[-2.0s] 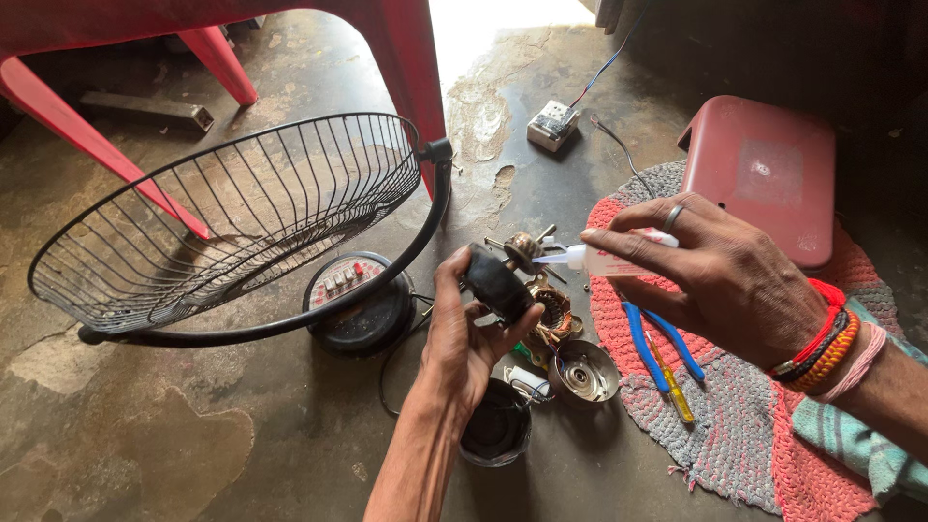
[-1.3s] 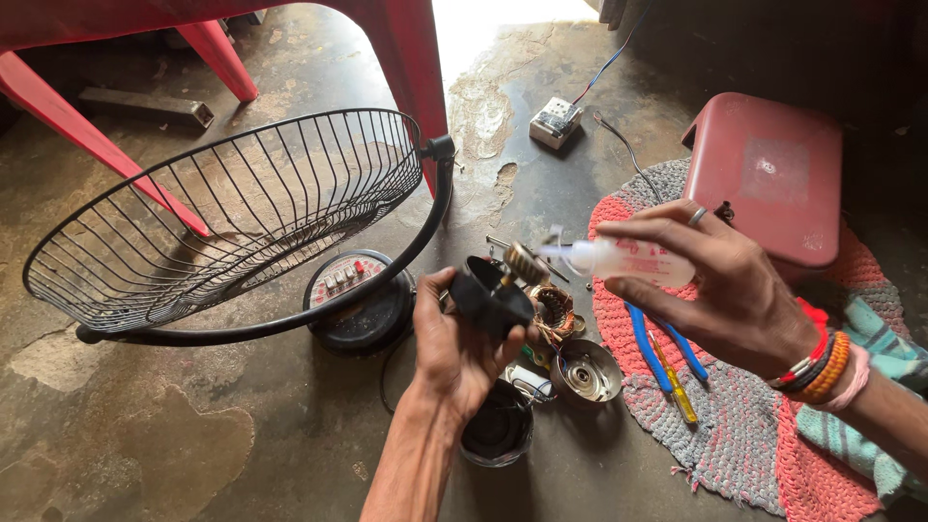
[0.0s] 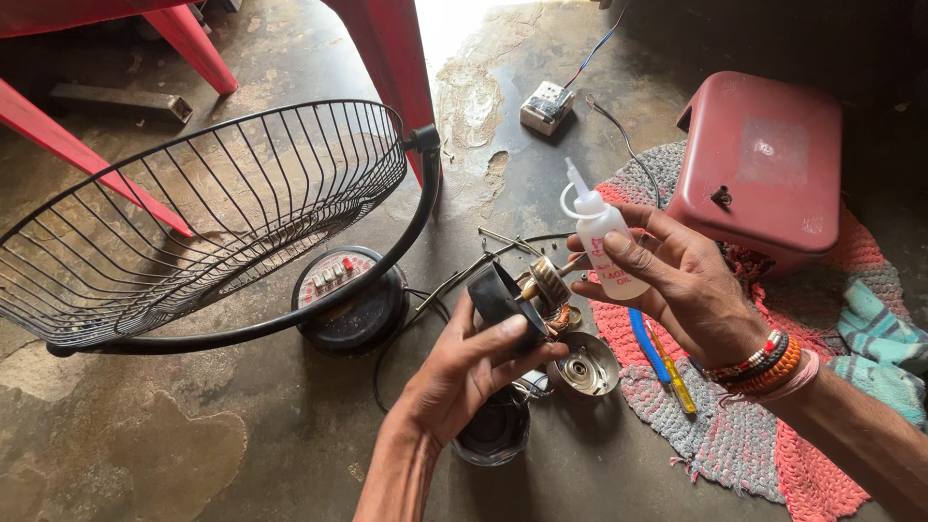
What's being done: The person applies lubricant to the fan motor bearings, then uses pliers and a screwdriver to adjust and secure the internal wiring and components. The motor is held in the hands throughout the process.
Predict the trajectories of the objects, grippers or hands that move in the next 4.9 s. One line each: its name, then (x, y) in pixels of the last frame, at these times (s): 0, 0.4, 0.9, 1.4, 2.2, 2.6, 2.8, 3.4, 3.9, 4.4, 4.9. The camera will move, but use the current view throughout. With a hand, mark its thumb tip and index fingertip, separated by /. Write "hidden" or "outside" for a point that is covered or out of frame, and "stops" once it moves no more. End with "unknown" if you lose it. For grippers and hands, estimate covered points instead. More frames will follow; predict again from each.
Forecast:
small plastic oil bottle: (610, 249) (610, 252) (597, 268) (620, 260) (607, 274) (616, 292) (616, 295) (611, 293) (609, 286) (632, 250) (632, 291)
black motor housing with rotor: (508, 302) (505, 290) (523, 284) (491, 291) (483, 292) (477, 284) (479, 287) (479, 297) (489, 300) (486, 317) (479, 311)
left hand: (518, 323)/(518, 283) (534, 329)/(476, 262) (582, 309)/(485, 252) (498, 280)/(472, 284) (494, 279)/(465, 290) (522, 280)/(440, 282) (508, 279)/(455, 297) (489, 267)/(505, 308) (462, 268)/(514, 298) (438, 291)/(519, 312) (433, 287)/(506, 297)
right hand: (618, 240)/(594, 213) (618, 244)/(597, 217) (603, 255)/(587, 236) (598, 282)/(600, 229) (591, 304)/(581, 244) (598, 320)/(591, 259) (602, 323)/(592, 265) (593, 320)/(584, 263) (590, 314)/(583, 256) (634, 269)/(621, 222) (610, 321)/(617, 258)

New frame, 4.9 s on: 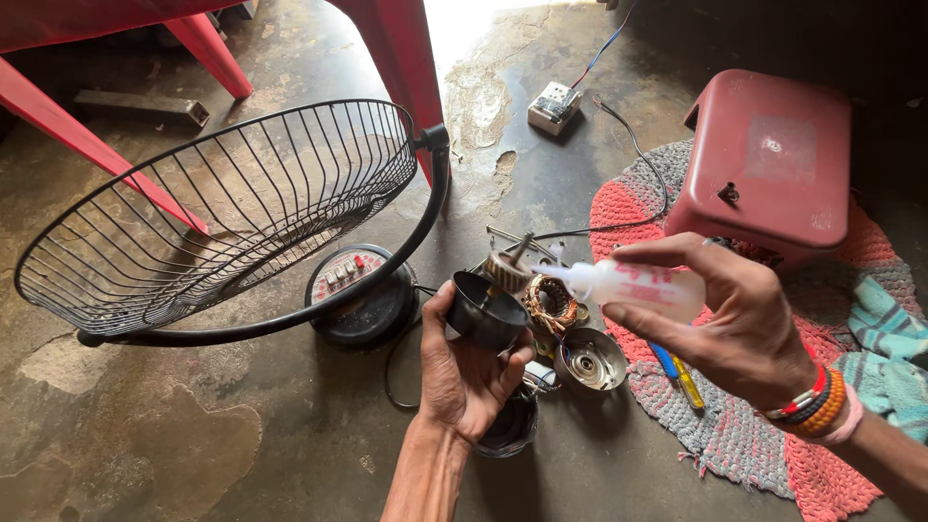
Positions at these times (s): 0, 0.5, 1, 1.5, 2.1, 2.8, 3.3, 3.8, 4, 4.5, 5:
small plastic oil bottle: (638, 289) (615, 285) (618, 286) (617, 284) (609, 290) (625, 273) (637, 261) (641, 266) (647, 270) (650, 285) (656, 318)
black motor housing with rotor: (487, 309) (487, 310) (488, 312) (492, 315) (494, 313) (504, 297) (513, 293) (513, 301) (517, 302) (504, 295) (513, 296)
left hand: (441, 285)/(514, 295) (438, 282)/(530, 291) (437, 286)/(524, 299) (438, 284)/(532, 302) (444, 282)/(537, 305) (518, 291)/(488, 292) (555, 335)/(477, 260) (542, 352)/(498, 262) (538, 351)/(503, 265) (532, 338)/(478, 257) (469, 320)/(526, 290)
right hand: (616, 317)/(623, 256) (592, 313)/(597, 251) (596, 314)/(598, 253) (596, 313)/(598, 251) (592, 317)/(592, 256) (605, 303)/(599, 240) (618, 286)/(613, 231) (623, 292)/(616, 237) (628, 297)/(622, 243) (622, 312)/(624, 246) (630, 350)/(636, 284)

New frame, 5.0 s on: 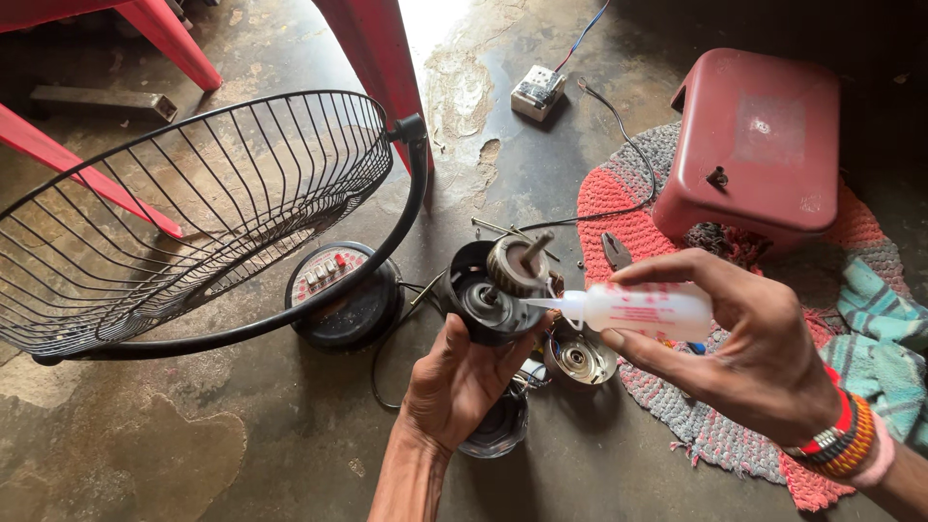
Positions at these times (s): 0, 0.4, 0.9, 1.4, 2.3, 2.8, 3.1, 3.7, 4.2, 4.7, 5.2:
small plastic oil bottle: (641, 310) (634, 296) (627, 291) (630, 282) (561, 193) stops
black motor housing with rotor: (496, 291) (509, 297) (514, 305) (521, 309) (423, 278) (423, 275) (432, 289) (454, 308) (474, 310) (488, 306) (465, 310)
copper-wound motor stator: (540, 303) (540, 303) (540, 303) (540, 303) (540, 303) (540, 303) (516, 297) (537, 294) (524, 305) (523, 303) (493, 301)
round metal motor end cover: (581, 354) (581, 354) (581, 354) (581, 354) (581, 354) (581, 354) (581, 354) (581, 354) (581, 354) (566, 347) (551, 341)
left hand: (451, 318)/(510, 284) (449, 307)/(532, 293) (445, 300)/(544, 302) (451, 300)/(551, 306) (374, 279)/(436, 276) (379, 275)/(435, 270) (390, 288)/(438, 284) (443, 302)/(457, 301) (474, 303)/(469, 298) (487, 299)/(489, 284) (449, 273)/(498, 287)
right hand: (616, 343)/(620, 275) (608, 328)/(610, 266) (601, 324)/(594, 269) (609, 313)/(598, 272) (551, 204)/(564, 174) (535, 248)/(571, 225) (489, 332)/(526, 254) (529, 321)/(527, 264) (511, 357)/(514, 267) (509, 357)/(514, 269) (497, 342)/(506, 256)

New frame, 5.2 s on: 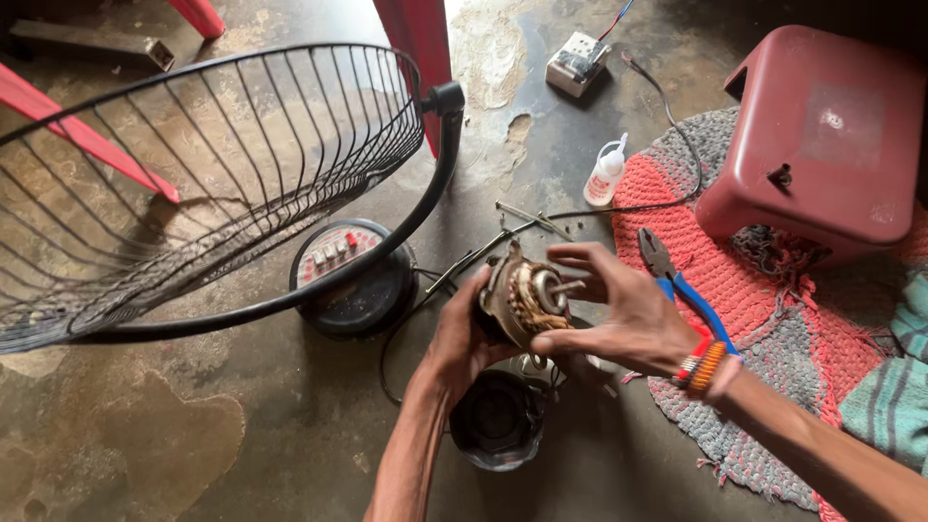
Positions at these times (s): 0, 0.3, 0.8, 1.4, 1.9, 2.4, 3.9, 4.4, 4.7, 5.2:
black motor housing with rotor: (496, 307) (483, 307) (488, 312) (489, 314) (494, 315) (493, 313) (568, 304) (566, 304) (570, 301) (567, 290)
copper-wound motor stator: (528, 300) (509, 295) (509, 295) (512, 299) (520, 300) (515, 299) (607, 304) stops
round metal motor end cover: (584, 345) (576, 340) (578, 347) hidden hidden hidden (589, 379) (592, 374) (592, 372) (590, 366)
blue-handled pliers: (674, 286) (666, 287) (683, 285) (586, 309) (559, 306) (562, 307) (730, 296) stops
left hand: (482, 266)/(532, 282) (464, 266)/(516, 278) (463, 272)/(520, 279) (469, 275)/(523, 279) (470, 273)/(527, 284) (476, 271)/(527, 283) (589, 372)/(554, 262) (587, 375)/(548, 258) (587, 369)/(554, 256) (584, 336)/(544, 250)
right hand: (535, 351)/(547, 252) (635, 303)/(664, 262) (680, 323)/(697, 314) (587, 347)/(607, 289) (592, 362)/(593, 299) (590, 364)/(598, 304) (621, 284)/(584, 278) (611, 291)/(583, 270) (619, 281)/(582, 275) (622, 274)/(583, 273)

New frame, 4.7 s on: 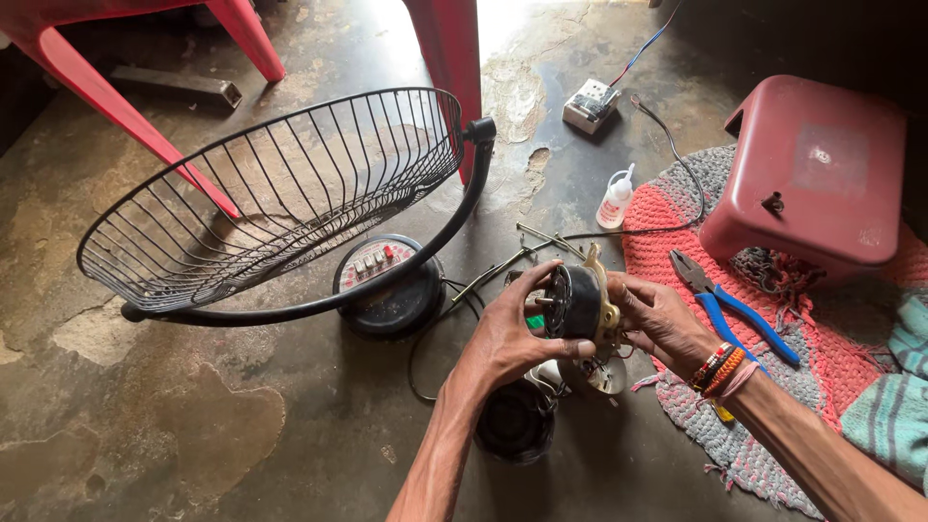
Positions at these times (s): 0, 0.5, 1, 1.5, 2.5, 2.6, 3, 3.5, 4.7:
black motor housing with rotor: (574, 302) (572, 292) (523, 304) (517, 305) (520, 309) (518, 310) (504, 311) (478, 318) (502, 316)
copper-wound motor stator: (605, 300) (601, 300) (553, 298) (545, 303) (550, 307) (548, 308) (528, 308) (500, 304) (517, 304)
round metal motor end cover: (594, 371) (594, 365) (594, 364) (594, 363) (599, 330) (595, 328) (584, 317) (544, 297) (520, 298)
left hand: (588, 355)/(561, 261) (586, 326)/(553, 257) (517, 271)/(555, 280) (505, 276)/(540, 284) (516, 280)/(536, 280) (511, 278)/(536, 281) (489, 272)/(507, 279) (467, 281)/(498, 301) (530, 342)/(500, 261)
right hand: (618, 285)/(586, 283) (620, 277)/(587, 281) (562, 341)/(584, 268) (592, 408)/(611, 341) (590, 378)/(614, 289) (584, 377)/(612, 289) (593, 336)/(580, 297) (546, 310)/(559, 278) (547, 328)/(559, 321)

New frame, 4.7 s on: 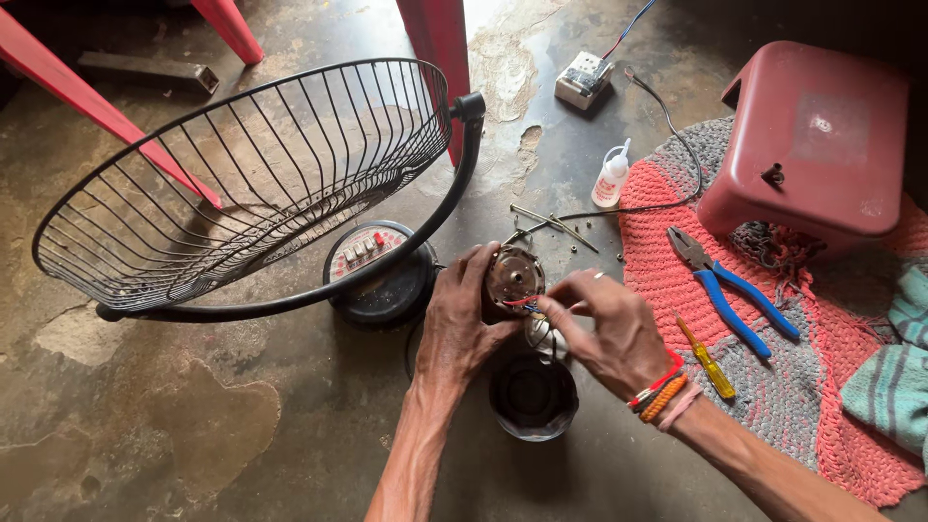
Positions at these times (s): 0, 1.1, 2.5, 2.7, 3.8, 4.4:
round metal motor end cover: (513, 278) (509, 283) (501, 335) (497, 336) (490, 340) (485, 342)
yellow screwdriver: (708, 362) (582, 346) (695, 340) stops
left hand: (525, 323)/(491, 242) (520, 324)/(489, 248) (472, 357)/(493, 320) (462, 355)/(481, 322) (422, 344)/(469, 309) (430, 348)/(465, 319)
right hand: (541, 307)/(553, 300) (565, 303)/(566, 313) (542, 323)/(541, 299) (544, 320)/(548, 296) (515, 296)/(522, 294) (534, 297)/(528, 283)

